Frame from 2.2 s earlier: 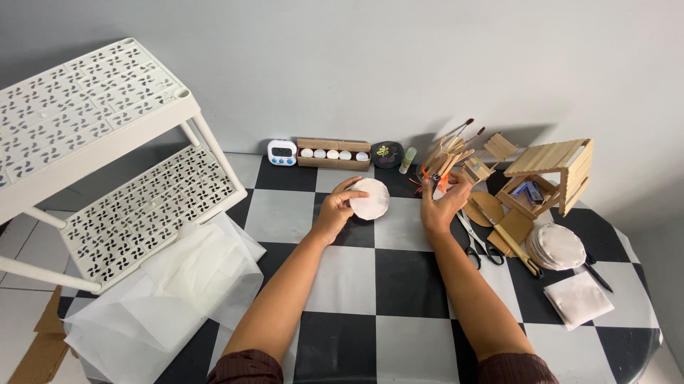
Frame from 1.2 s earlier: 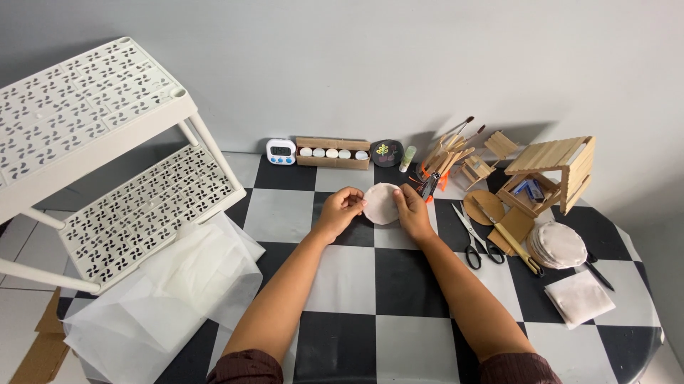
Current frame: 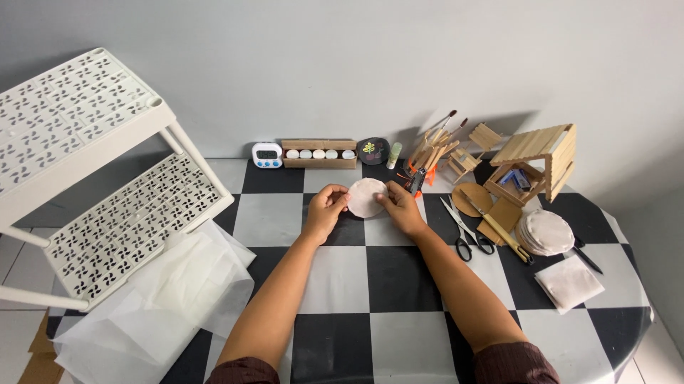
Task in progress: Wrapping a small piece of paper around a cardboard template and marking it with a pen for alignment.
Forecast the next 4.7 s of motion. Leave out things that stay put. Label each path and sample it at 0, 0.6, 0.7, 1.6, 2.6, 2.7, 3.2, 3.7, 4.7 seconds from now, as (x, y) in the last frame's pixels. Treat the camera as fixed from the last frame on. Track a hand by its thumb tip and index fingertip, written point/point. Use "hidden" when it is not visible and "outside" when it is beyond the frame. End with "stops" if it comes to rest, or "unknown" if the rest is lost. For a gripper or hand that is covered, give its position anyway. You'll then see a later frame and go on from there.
round white paper-covered disc: (367, 198) (373, 189) (384, 183) (564, 229) (550, 238) (556, 238) (562, 241) stops
yellow utility knife: (500, 231) (500, 231) (500, 231) (500, 231) (500, 231) (500, 231) (500, 231) (483, 230) (472, 252)
left hand: (349, 197)/(348, 192) (350, 189)/(349, 182) (361, 184)/(359, 177) (532, 228)/(531, 214) (532, 236)/(526, 224) (532, 235)/(528, 223) (479, 220)/(479, 209) (472, 224)/(479, 219) (482, 233)/(486, 217)
right hand: (376, 196)/(377, 196) (383, 190)/(384, 179) (395, 183)/(395, 173) (583, 229)/(593, 221) (567, 239)/(570, 236) (571, 238)/(578, 233) (525, 232)/(526, 231) (484, 239)/(499, 241) (493, 241)/(497, 245)

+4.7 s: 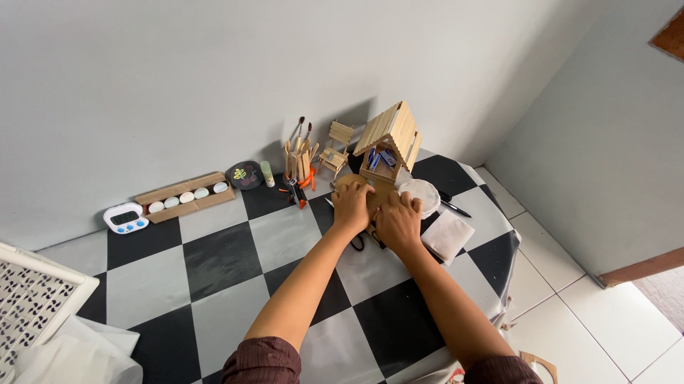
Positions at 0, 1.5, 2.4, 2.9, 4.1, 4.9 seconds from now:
cardboard rectangle with red print: (377, 199) (274, 211) (259, 222) (256, 221) (255, 216) (254, 213)
yellow utility knife: (370, 226) (360, 216) stops
left hand: (372, 207)/(371, 192) (270, 211)/(264, 202) (246, 222)/(246, 216) (238, 218)/(240, 217) (235, 222)/(230, 211) (242, 225)/(230, 205)
right hand: (379, 211)/(385, 213) (286, 223)/(276, 217) (279, 217)/(274, 213) (279, 213)/(275, 207) (279, 218)/(276, 202) (279, 227)/(269, 199)

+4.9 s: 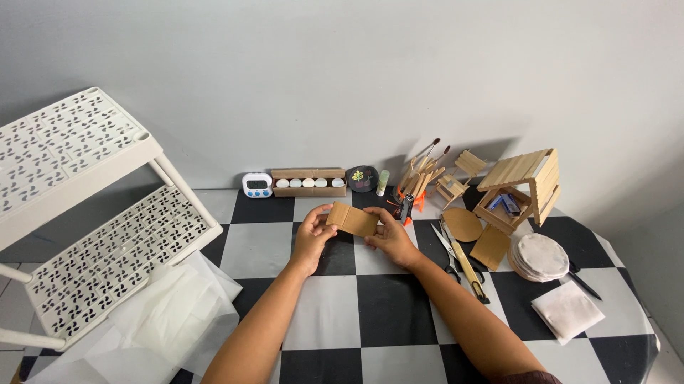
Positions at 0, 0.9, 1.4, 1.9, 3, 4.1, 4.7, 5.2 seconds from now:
cardboard rectangle with red print: (353, 220) (345, 216) (339, 220) (335, 228) (330, 236) (330, 236) (325, 233) (326, 223)
small white paper strip: hidden hidden hidden hidden (182, 282) (212, 269) (309, 213) (289, 206)
left hand: (337, 227)/(331, 205) (327, 223)/(325, 200) (324, 220)/(325, 199) (315, 212)/(313, 211) (148, 299)/(151, 285) (193, 277)/(194, 270) (299, 216)/(294, 213) (289, 205)/(284, 206)
right hand: (367, 240)/(365, 210) (360, 232)/(362, 208) (351, 241)/(349, 213) (357, 232)/(352, 222) (225, 271)/(217, 272) (234, 250)/(237, 251) (335, 231)/(341, 228) (342, 232)/(342, 222)

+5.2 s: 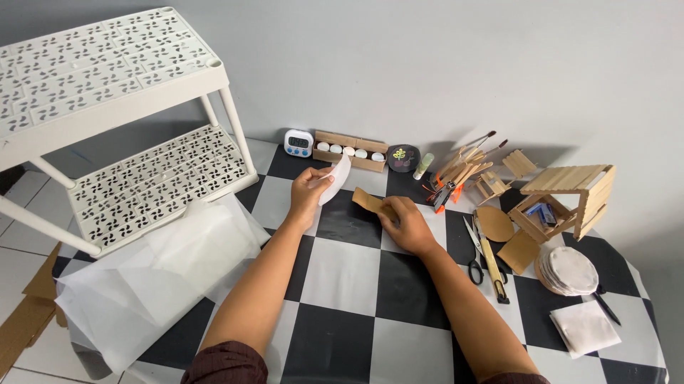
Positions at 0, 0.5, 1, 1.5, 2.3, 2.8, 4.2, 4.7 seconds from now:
cardboard rectangle with red print: (373, 204) (377, 205) (374, 215) (376, 211) (380, 213) (382, 212) (381, 216) (378, 221)
small white paper strip: (335, 179) (366, 200) (370, 218) (378, 208) (379, 216) (381, 212) (380, 215) (376, 221)
left hand: (335, 178)/(329, 178) (365, 197)/(365, 192) (372, 217)/(374, 205) (370, 214)/(372, 197) (374, 213)/(374, 204) (377, 216)/(376, 200) (376, 217)/(376, 192) (373, 222)/(377, 193)
right hand: (381, 218)/(384, 207) (397, 204)/(392, 203) (386, 212)/(398, 187) (390, 210)/(396, 204) (390, 208)/(396, 197) (390, 208)/(394, 205) (386, 216)/(393, 201) (384, 221)/(391, 195)

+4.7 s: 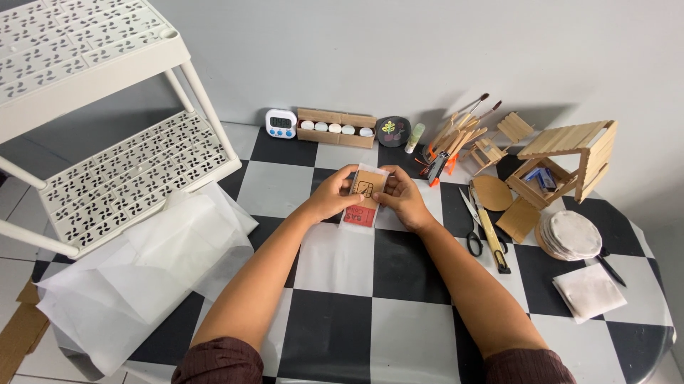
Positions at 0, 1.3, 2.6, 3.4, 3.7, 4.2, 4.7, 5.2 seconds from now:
left hand: (362, 200)/(364, 169) (365, 183)/(362, 188) (368, 185)/(370, 189) (366, 184)/(365, 185) (364, 183)/(365, 181) (363, 182)/(361, 181) stops
right hand: (372, 198)/(378, 171) (369, 200)/(371, 180) (375, 184)/(377, 194) (383, 180)/(382, 181) (384, 180)/(383, 182) (386, 177)/(383, 182) (423, 168)/(438, 156) (429, 172)/(436, 157)

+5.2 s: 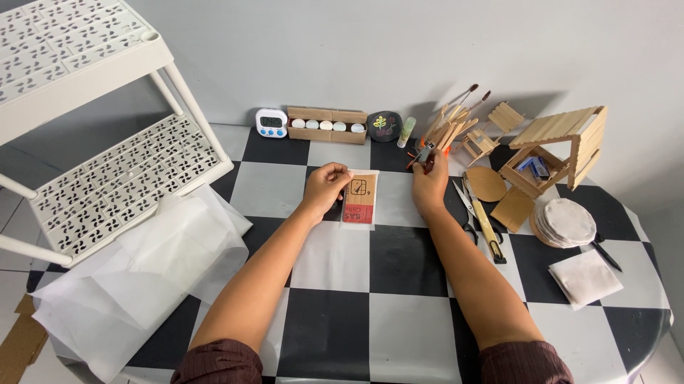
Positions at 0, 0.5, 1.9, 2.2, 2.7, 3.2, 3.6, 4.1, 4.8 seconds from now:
orange and metal stapler: (424, 155) (403, 157) (396, 165) (397, 162) (384, 159) (377, 166) stops
cardboard rectangle with red print: (359, 198) (360, 199) (362, 206) (362, 207) (363, 210) (362, 210) (362, 210) (359, 213) (360, 216)
small white paper strip: (359, 199) (360, 200) (362, 207) (362, 208) (363, 211) (362, 212) (361, 212) (358, 215) (359, 218)
left hand: (351, 175)/(348, 175) (351, 175)/(348, 176) (357, 181)/(355, 180) (357, 183)/(357, 181) (360, 185)/(359, 182) (360, 185)/(359, 182) (360, 185)/(359, 182) (374, 191)/(366, 166) (374, 193)/(369, 176)
right hand: (419, 166)/(425, 151) (412, 168)/(410, 151) (393, 176)/(396, 148) (390, 176)/(397, 148) (379, 169)/(383, 151) (371, 179)/(374, 154) (371, 181)/(373, 153) (367, 184)/(370, 153) (368, 186)/(369, 157)

